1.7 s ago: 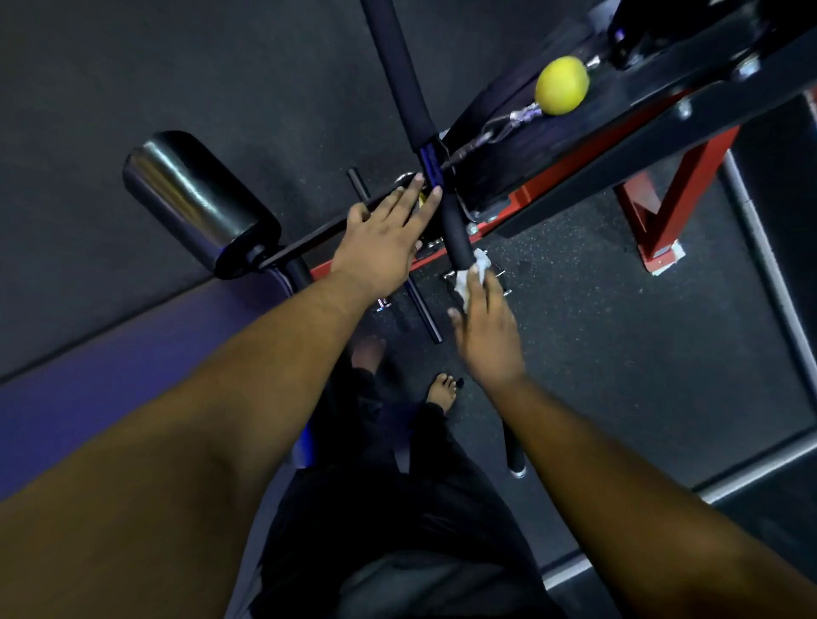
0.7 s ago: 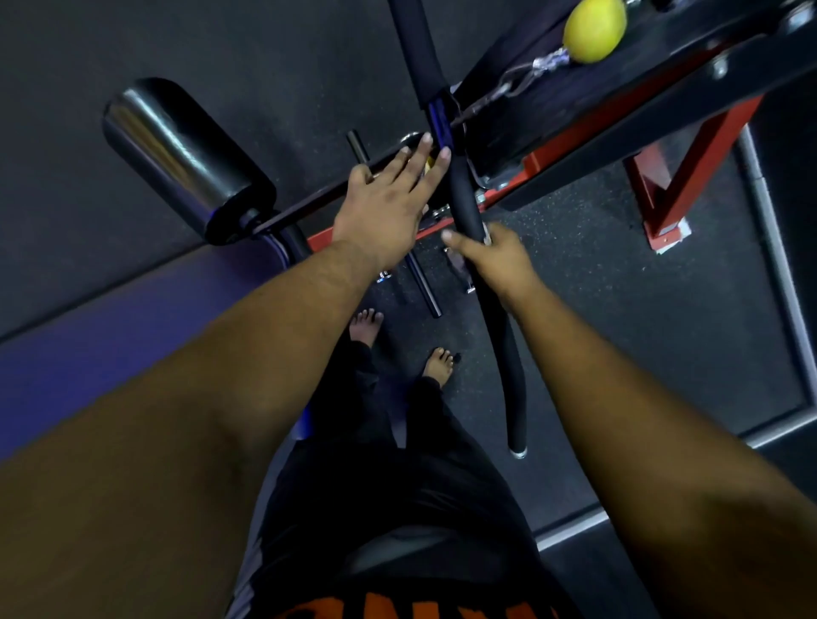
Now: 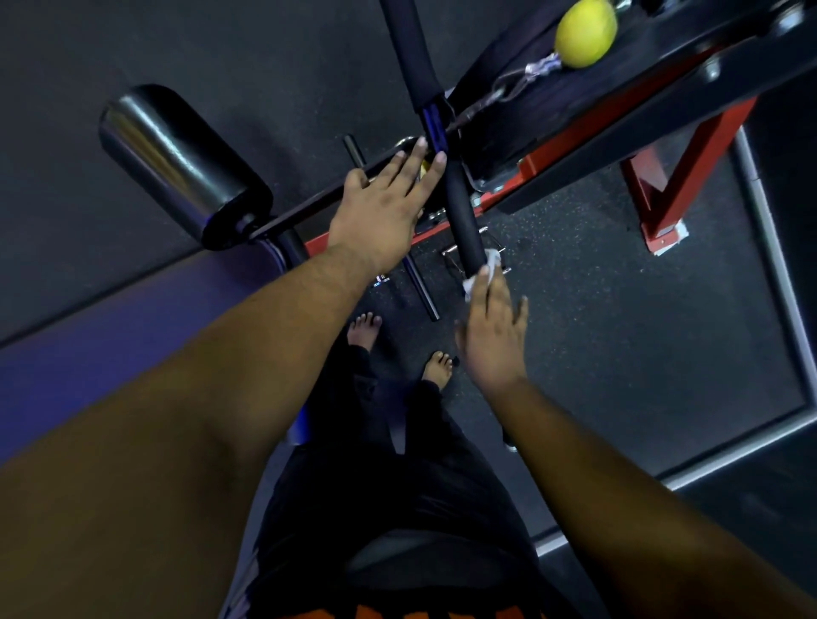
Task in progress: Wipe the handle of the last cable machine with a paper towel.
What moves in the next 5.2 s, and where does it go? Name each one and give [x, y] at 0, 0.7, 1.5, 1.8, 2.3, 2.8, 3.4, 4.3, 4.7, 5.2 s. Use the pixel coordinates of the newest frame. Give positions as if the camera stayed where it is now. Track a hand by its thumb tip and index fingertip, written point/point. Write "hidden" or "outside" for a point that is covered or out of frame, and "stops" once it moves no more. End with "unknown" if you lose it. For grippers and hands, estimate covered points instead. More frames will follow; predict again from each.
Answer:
white paper towel: [484, 271] [477, 236] [473, 261] [474, 255] [492, 301] [501, 319] [507, 349] [515, 390] [495, 308] hidden
right hand: [461, 323]/[490, 269] [437, 243]/[456, 244] [446, 290]/[489, 241] [452, 311]/[479, 255] [457, 310]/[481, 294] [454, 326]/[481, 316] [450, 299]/[497, 272] [476, 393]/[500, 368] [464, 300]/[491, 270] [483, 323]/[500, 291]

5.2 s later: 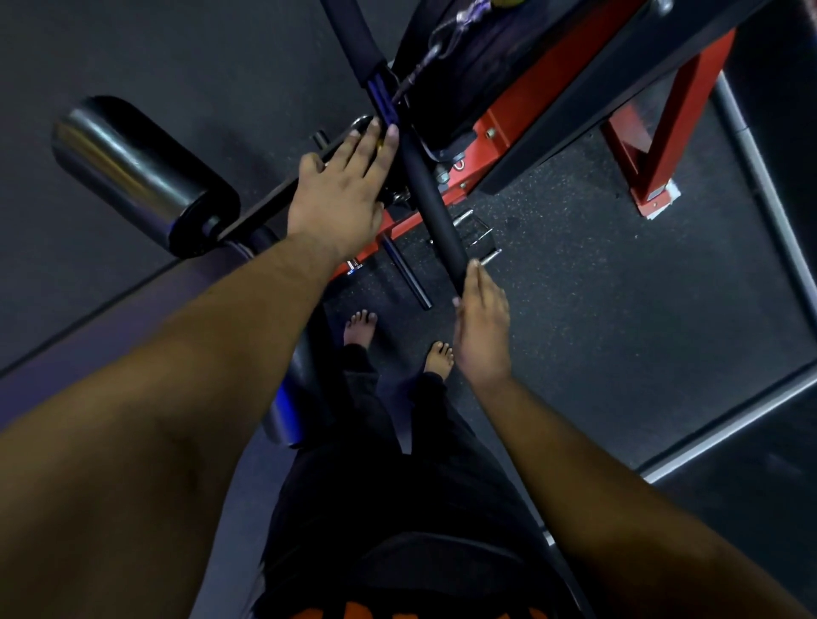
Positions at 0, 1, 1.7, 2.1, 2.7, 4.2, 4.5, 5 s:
white paper towel: hidden hidden [490, 373] [446, 353] [382, 323] [382, 323] [381, 317] [382, 367]
left hand: [377, 202]/[385, 128] [378, 211]/[384, 128] [379, 213]/[383, 126] [382, 216]/[385, 129] [403, 319]/[406, 258] [382, 367]/[367, 346] [370, 362]/[355, 341] [376, 395]/[362, 375]
right hand: [462, 300]/[477, 266] [497, 388]/[505, 357] [517, 364]/[518, 364] [507, 327]/[517, 305] [484, 350]/[482, 338] [388, 337]/[387, 332] [384, 333]/[382, 315] [389, 365]/[386, 368]

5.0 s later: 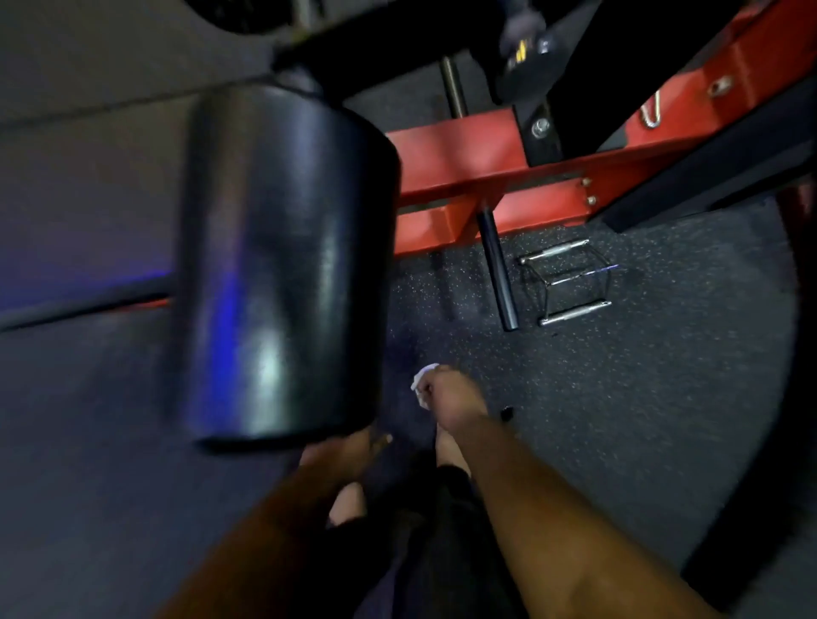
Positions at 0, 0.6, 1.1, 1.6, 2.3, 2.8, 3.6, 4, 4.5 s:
left hand: [402, 423]/[385, 386] outside unknown
right hand: [427, 390]/[421, 392] outside unknown

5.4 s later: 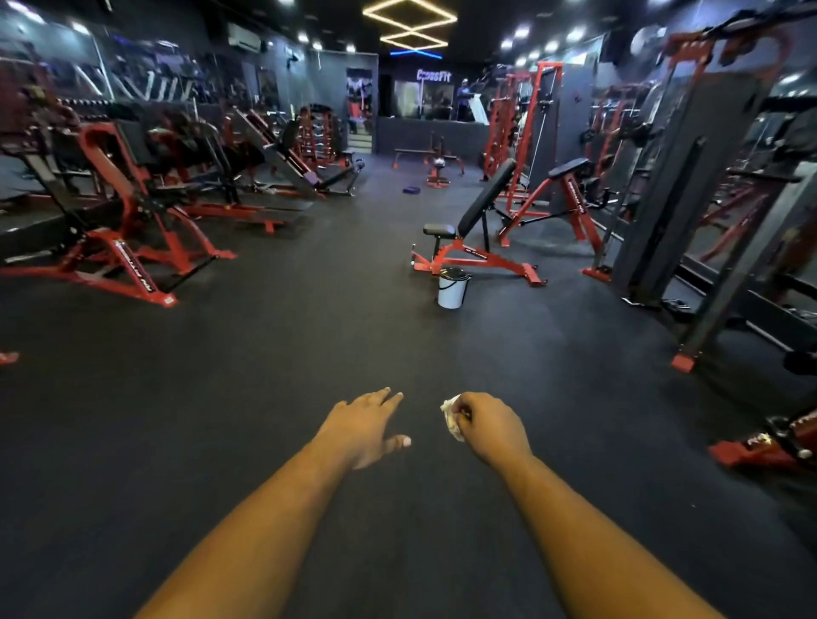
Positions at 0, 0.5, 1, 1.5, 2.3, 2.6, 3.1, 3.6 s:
white paper towel: [452, 416] [423, 316] [430, 271] [422, 242] [437, 225] [439, 224] [443, 224] [449, 233]
left hand: [409, 437]/[400, 387] [385, 317]/[383, 296] [406, 275]/[405, 263] [404, 243]/[403, 237] [422, 222]/[421, 220] [426, 220]/[426, 219] [432, 217]/[434, 218] [441, 224]/[444, 227]
right hand: [464, 415]/[456, 419] [431, 314]/[426, 319] [435, 270]/[433, 273] [425, 241]/[424, 243] [439, 223]/[438, 225] [441, 222]/[441, 225] [444, 223]/[444, 224] [451, 232]/[450, 233]

